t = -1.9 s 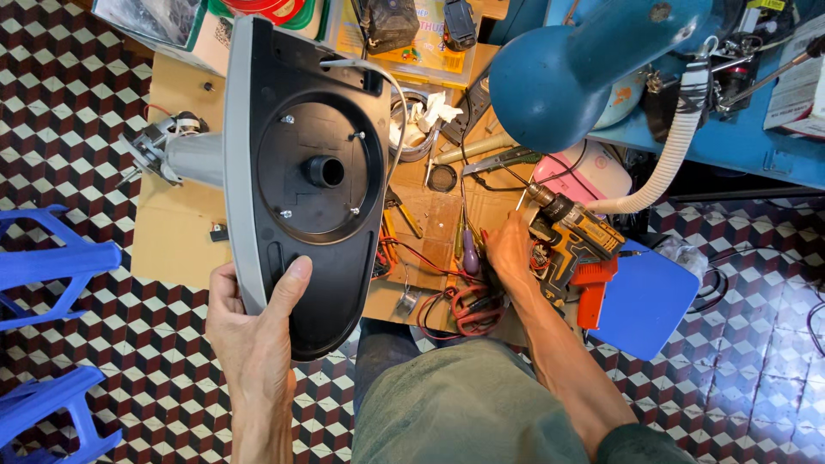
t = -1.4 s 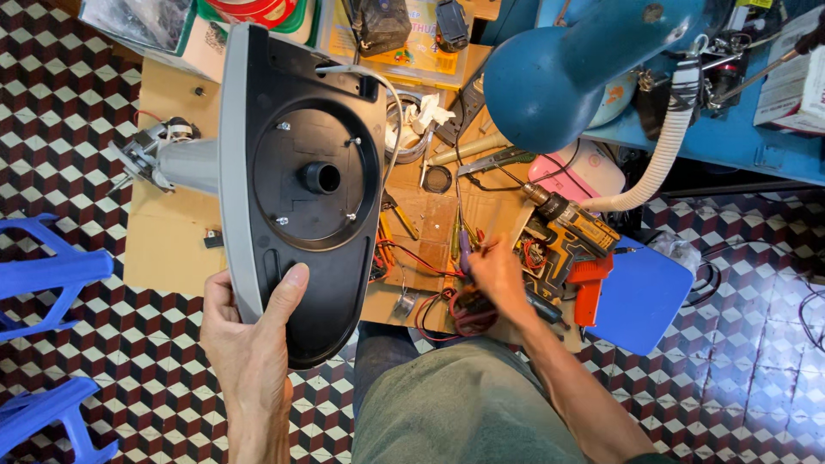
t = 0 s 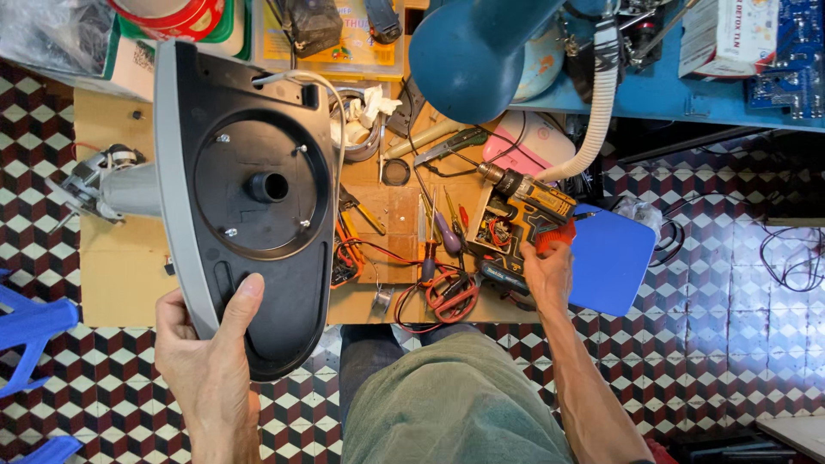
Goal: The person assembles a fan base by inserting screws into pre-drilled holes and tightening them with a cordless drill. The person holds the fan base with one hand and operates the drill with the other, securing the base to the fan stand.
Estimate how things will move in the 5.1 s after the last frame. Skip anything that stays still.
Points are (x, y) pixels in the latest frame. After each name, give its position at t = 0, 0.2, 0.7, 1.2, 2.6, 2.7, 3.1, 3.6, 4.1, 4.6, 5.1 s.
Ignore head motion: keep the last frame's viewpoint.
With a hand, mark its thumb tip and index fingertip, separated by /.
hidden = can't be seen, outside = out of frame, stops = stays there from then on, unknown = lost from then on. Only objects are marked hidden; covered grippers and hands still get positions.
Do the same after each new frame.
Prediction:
grey and black fan base with stand: (239, 196) (243, 196) (243, 198) (280, 187) (293, 187) (281, 190) (257, 194) (253, 205) (265, 206) stops
yellow and black cordless drill: (530, 214) (537, 212) (535, 210) (535, 210) (549, 220) stops
red soldering gun: (556, 240) (556, 240) (574, 231) (600, 252) (622, 267) stops
green utility knife: (452, 146) (452, 146) (452, 146) (452, 146) (452, 146) (452, 146) (452, 146) (429, 157) (524, 136) (515, 141) (503, 148)
left hand: (252, 286)/(213, 284) (258, 283)/(218, 278) (258, 283)/(217, 283) (298, 271)/(257, 265) (326, 260)/(286, 260) (309, 264)/(270, 264) (286, 272)/(248, 270) (286, 288)/(239, 292) (294, 281)/(250, 286) (294, 288)/(249, 293) (289, 291)/(245, 296)
right hand: (523, 242)/(543, 244) (511, 241)/(538, 244) (550, 244)/(559, 245) (587, 282)/(620, 268) (537, 247)/(564, 242) (542, 252)/(570, 246) (542, 236)/(559, 235) (439, 129)/(437, 142) (520, 152)/(543, 137) (472, 145)/(487, 128) (478, 159)/(491, 145)

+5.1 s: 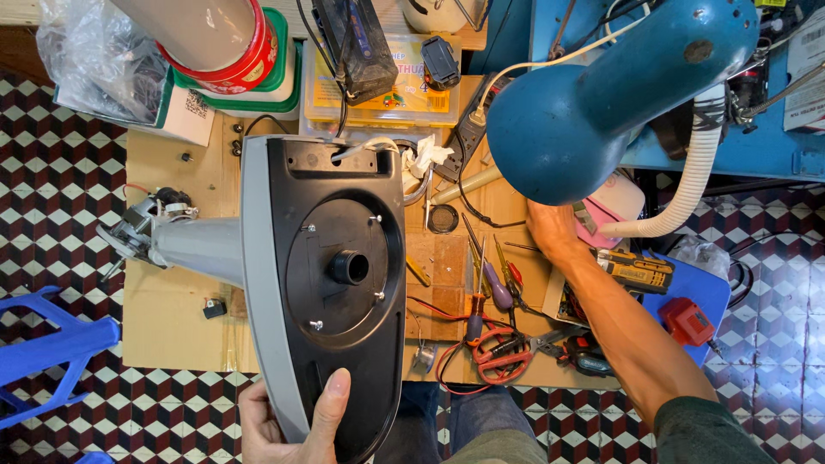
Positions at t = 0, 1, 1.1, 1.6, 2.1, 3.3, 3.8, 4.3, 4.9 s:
grey and black fan base with stand: (314, 278) (304, 277) (305, 277) (320, 282) (328, 300) (312, 301) (296, 327) (291, 344) (299, 345)
small metal screw: hidden hidden hidden (504, 210) (504, 244) (465, 266) (503, 301) hidden hidden
left hand: (339, 374)/(290, 373) (328, 364)/(289, 361) (327, 363)/(290, 362) (341, 365)/(302, 362) (347, 385)/(311, 376) (327, 392)/(290, 377) (309, 417)/(270, 399) (301, 430)/(264, 410) (311, 445)/(273, 424)
right hand: (526, 205)/(540, 191) (507, 208)/(513, 201) (503, 206)/(508, 199) (510, 210)/(508, 208) (529, 245)/(525, 241) (487, 268)/(472, 254) (509, 289)/(503, 288) (465, 353)/(458, 345) (452, 352)/(445, 345)

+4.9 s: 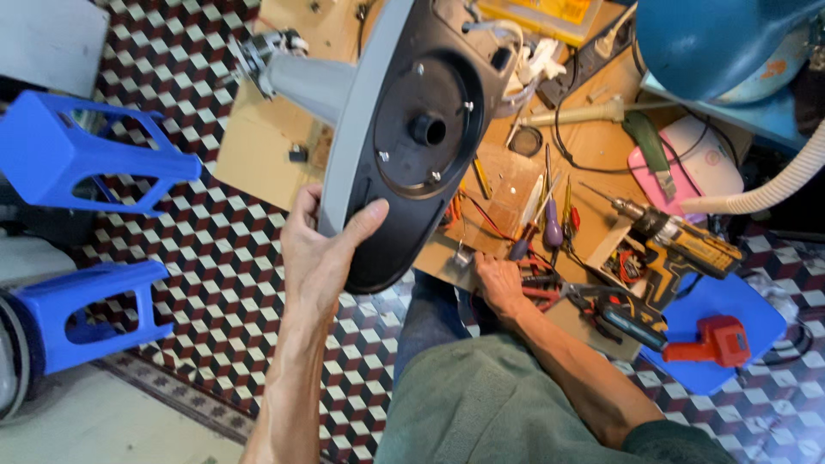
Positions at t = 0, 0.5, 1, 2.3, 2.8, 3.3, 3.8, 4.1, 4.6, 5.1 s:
grey and black fan base with stand: (400, 126) (394, 126) (399, 134) (401, 141) (424, 142) (424, 147) (416, 144) (418, 143) (424, 139) (427, 131)
small metal screw: hidden hidden (454, 42) hidden hidden (491, 68) (490, 65) (490, 64) (489, 62) (475, 50)
left hand: (381, 210)/(351, 193) (380, 201)/(353, 188) (385, 209)/(358, 200) (406, 217)/(375, 204) (424, 216)/(392, 202) (424, 217)/(392, 206) (423, 216)/(388, 206) (420, 215)/(388, 204) (421, 211)/(389, 201) (413, 198)/(380, 191)
right hand: (487, 271)/(483, 262) (511, 208)/(508, 209) (472, 8)/outside (463, 36)/(468, 36) (489, 39)/(493, 51) (484, 49)/(485, 53) (489, 41)/(489, 52) (497, 28)/(488, 43) (490, 44)/(490, 39) (579, 103)/(565, 103)

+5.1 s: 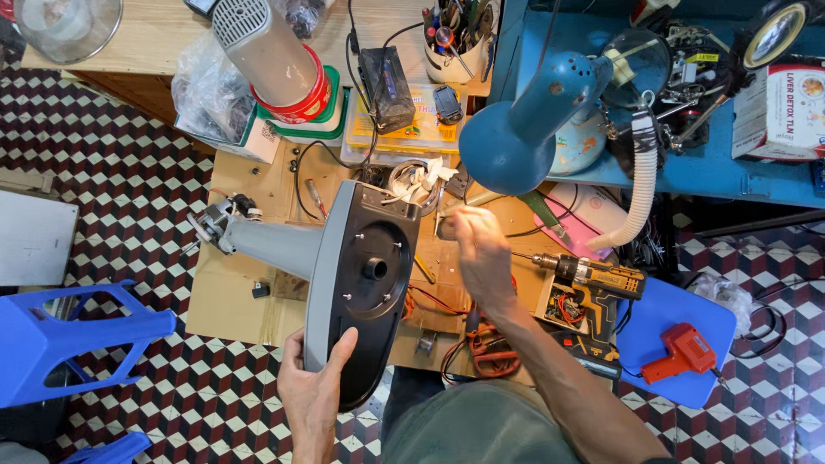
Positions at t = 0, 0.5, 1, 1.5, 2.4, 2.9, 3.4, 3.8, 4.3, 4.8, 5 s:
yellow and black cordless drill: (597, 290) (597, 290) (597, 290) (597, 290) (597, 290) (597, 290) (597, 290) (597, 290) (607, 296) (632, 324) (587, 299)
small metal screw: hidden hidden (479, 227) (415, 206) (398, 206) (396, 208) (402, 199) hidden hidden hidden hidden
left hand: (350, 333)/(325, 330) (342, 316)/(317, 318) (341, 318)/(316, 318) (345, 333)/(323, 331) (338, 338)/(317, 332) (337, 337)/(314, 331) (336, 332)/(315, 323) (329, 327)/(307, 325) (346, 326)/(321, 319) (344, 333)/(323, 326) (346, 336)/(322, 325)
right hand: (460, 222)/(452, 222) (519, 218)/(519, 213) (490, 234)/(481, 229) (422, 210)/(421, 209) (401, 209)/(404, 204) (401, 209)/(398, 201) (417, 193)/(400, 190) (562, 269)/(550, 273) (588, 316)/(603, 313) (609, 338)/(609, 314) (566, 314)/(565, 296)

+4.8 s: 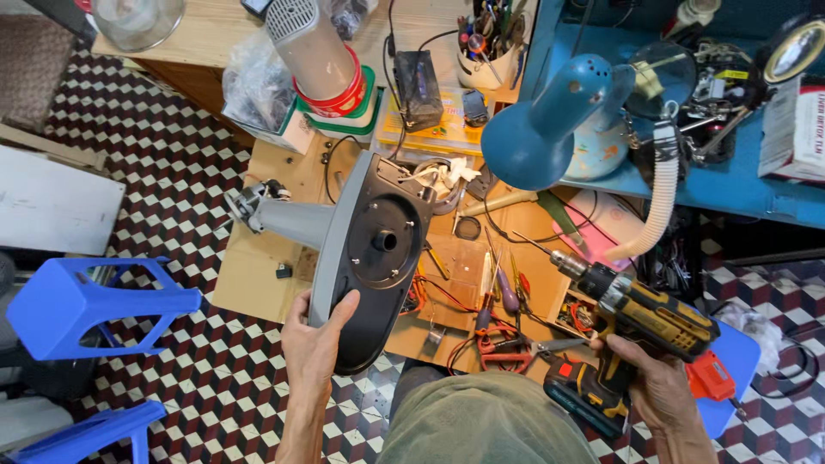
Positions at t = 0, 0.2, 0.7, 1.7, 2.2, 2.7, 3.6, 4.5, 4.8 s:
grey and black fan base with stand: (360, 245) (360, 245) (359, 247) (363, 249) (360, 252) (361, 253) (372, 254) (377, 254) (377, 259)
yellow and black cordless drill: (638, 325) (592, 294) (547, 258) (541, 259) (538, 260) (539, 260) (542, 251) stops
left hand: (351, 296)/(334, 290) (353, 298)/(332, 288) (358, 297)/(338, 291) (371, 296)/(346, 287) (370, 298)/(347, 289) (371, 298)/(348, 289) (382, 305)/(358, 292) (384, 309)/(361, 294) (383, 313)/(359, 298)
right hand: (613, 336)/(615, 314) (570, 306)/(571, 290) (528, 272)/(528, 255) (523, 273)/(524, 257) (521, 272)/(521, 259) (521, 271)/(521, 258) (522, 265)/(520, 255) (522, 270)/(520, 263) (522, 271)/(519, 262)

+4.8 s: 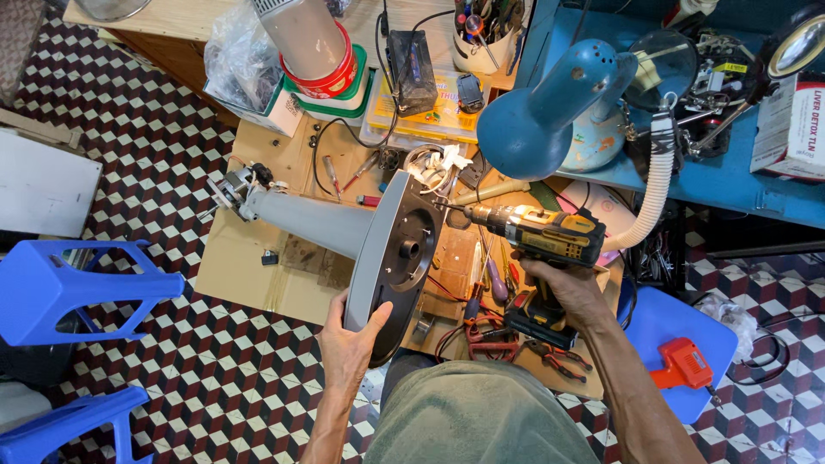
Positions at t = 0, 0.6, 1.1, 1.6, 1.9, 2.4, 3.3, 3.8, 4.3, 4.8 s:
yellow and black cordless drill: (549, 246) (556, 254) (547, 244) (542, 246) (544, 246) (542, 248) (540, 236) (543, 235) (543, 235) (553, 266)
left hand: (386, 306)/(361, 290) (384, 301)/(359, 288) (382, 299)/(355, 286) (380, 300)/(355, 287) (381, 301)/(353, 288) (380, 301)/(353, 288) (384, 307)/(360, 290) (384, 307)/(359, 290) (385, 308)/(363, 289) (375, 286)/(351, 276)
right hand: (526, 265)/(523, 255) (528, 268)/(523, 253) (519, 261)/(510, 245) (511, 259)/(502, 247) (512, 259)/(501, 247) (511, 260)/(503, 247) (507, 253)/(503, 252) (511, 252)/(506, 246) (511, 252)/(511, 244) (517, 284)/(517, 269)

